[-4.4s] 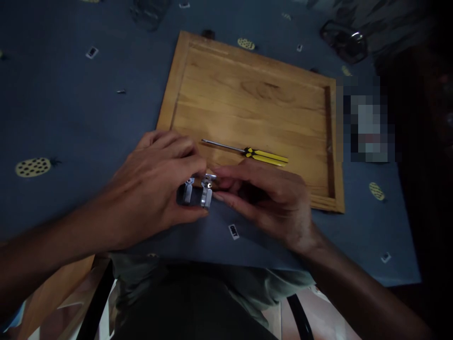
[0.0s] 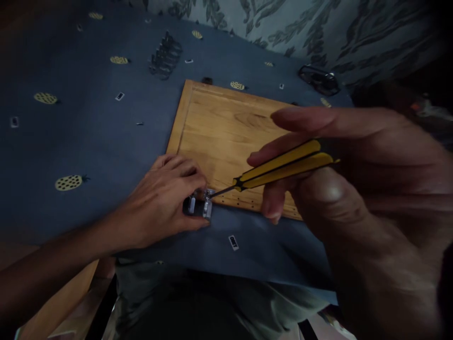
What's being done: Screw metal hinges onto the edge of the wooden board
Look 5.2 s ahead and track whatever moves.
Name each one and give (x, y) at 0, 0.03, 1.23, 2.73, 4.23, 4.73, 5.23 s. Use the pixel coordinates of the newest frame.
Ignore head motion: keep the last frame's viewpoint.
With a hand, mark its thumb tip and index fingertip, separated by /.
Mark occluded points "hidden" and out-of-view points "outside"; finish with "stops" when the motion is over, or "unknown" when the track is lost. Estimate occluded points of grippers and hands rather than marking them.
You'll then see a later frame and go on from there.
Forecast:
yellow and black screwdriver: hidden hidden hidden (303, 151) hidden (249, 170) (249, 170)
small metal screw: (139, 124) (139, 124) (139, 124) (139, 124) hidden (212, 186) (209, 189)
left hand: (204, 213)/(201, 197) (204, 214)/(201, 197) (206, 215)/(200, 199) (204, 215)/(201, 198) (212, 220)/(205, 196) (206, 215)/(200, 197) (207, 214)/(200, 199)
right hand: (295, 174)/(281, 125) (288, 172)/(275, 123) (260, 175)/(277, 158) (313, 152)/(335, 148) (136, 129)/(138, 117) (217, 183)/(222, 186) (216, 196)/(215, 204)

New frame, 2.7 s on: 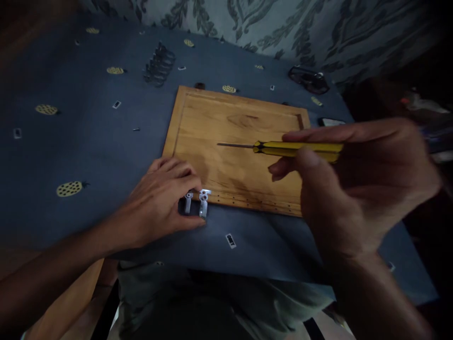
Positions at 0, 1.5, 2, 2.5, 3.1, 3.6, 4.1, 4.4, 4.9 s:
yellow and black screwdriver: (280, 148) hidden (241, 169) stops
small metal screw: (136, 129) hidden (199, 186) (198, 187) (192, 190) (193, 190) (194, 189) (197, 191) hidden
left hand: (202, 215)/(198, 198) (210, 220)/(202, 197) (204, 215)/(197, 198) stops
right hand: (295, 149)/(313, 145) (134, 135)/(135, 123) (211, 183)/(216, 186) (211, 196)/(211, 204) (209, 190)/(204, 195) (208, 192)/(211, 209) (215, 193)/(205, 193) (211, 198)/(206, 197) (209, 196)/(204, 199)

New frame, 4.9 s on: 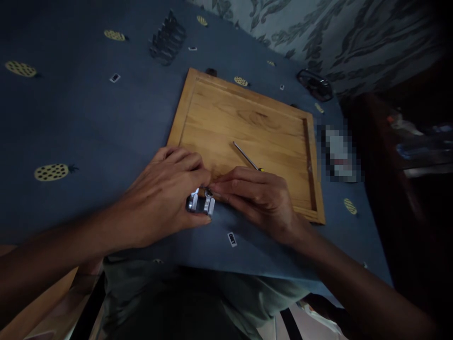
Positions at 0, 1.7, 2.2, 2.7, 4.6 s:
yellow and black screwdriver: (256, 167) hidden hidden (305, 177) hidden
left hand: (205, 210)/(200, 196) (205, 207)/(201, 193) (205, 209)/(201, 195) (203, 208)/(200, 192) (190, 196)/(199, 183)

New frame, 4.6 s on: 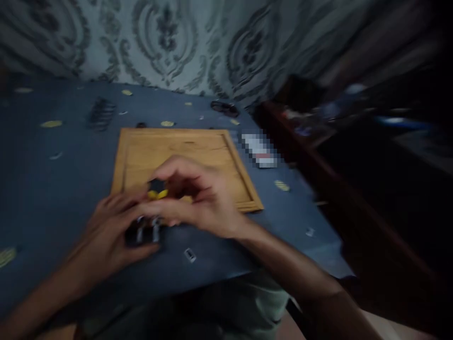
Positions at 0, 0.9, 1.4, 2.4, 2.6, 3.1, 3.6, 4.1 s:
yellow and black screwdriver: (157, 193) (158, 209) (154, 203) (154, 194) (157, 203) (151, 197) (154, 195) (154, 193)
small metal screw: hidden (170, 243) (161, 241) hidden hidden (128, 233) (127, 228) (128, 224)
left hand: (149, 231)/(155, 216) (154, 238)/(148, 224) (155, 238)/(151, 219) (147, 233)/(148, 212) (152, 237)/(151, 216) (161, 241)/(153, 225) (159, 240)/(153, 225) (157, 237)/(153, 225)
right hand: (130, 232)/(154, 192) (129, 214)/(150, 200) (139, 200)/(129, 190) (145, 235)/(138, 204) (142, 232)/(157, 195) (143, 198)/(148, 188) (145, 201)/(149, 192) (138, 200)/(150, 171)

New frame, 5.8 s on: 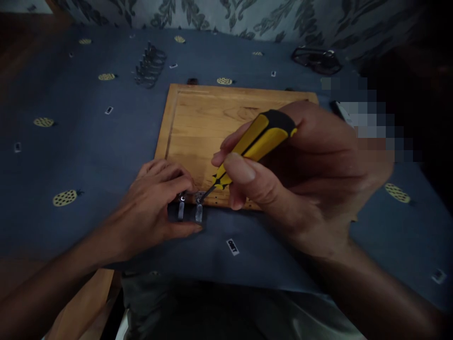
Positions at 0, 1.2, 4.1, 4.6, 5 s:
yellow and black screwdriver: (242, 155) (241, 156) (223, 160) (220, 161) (218, 161)
small metal screw: (200, 199) (201, 200) (172, 202) (171, 201) (169, 200)
left hand: (192, 211)/(190, 200) (193, 212)/(193, 199) (200, 216)/(193, 203) stops
right hand: (212, 159)/(233, 165) (214, 157)/(233, 168) (223, 147)/(219, 120) unknown

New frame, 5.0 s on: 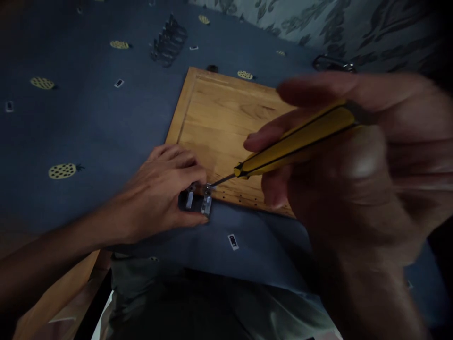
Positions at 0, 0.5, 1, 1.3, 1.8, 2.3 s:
small metal screw: (205, 185) (206, 182) hidden (194, 178) stops

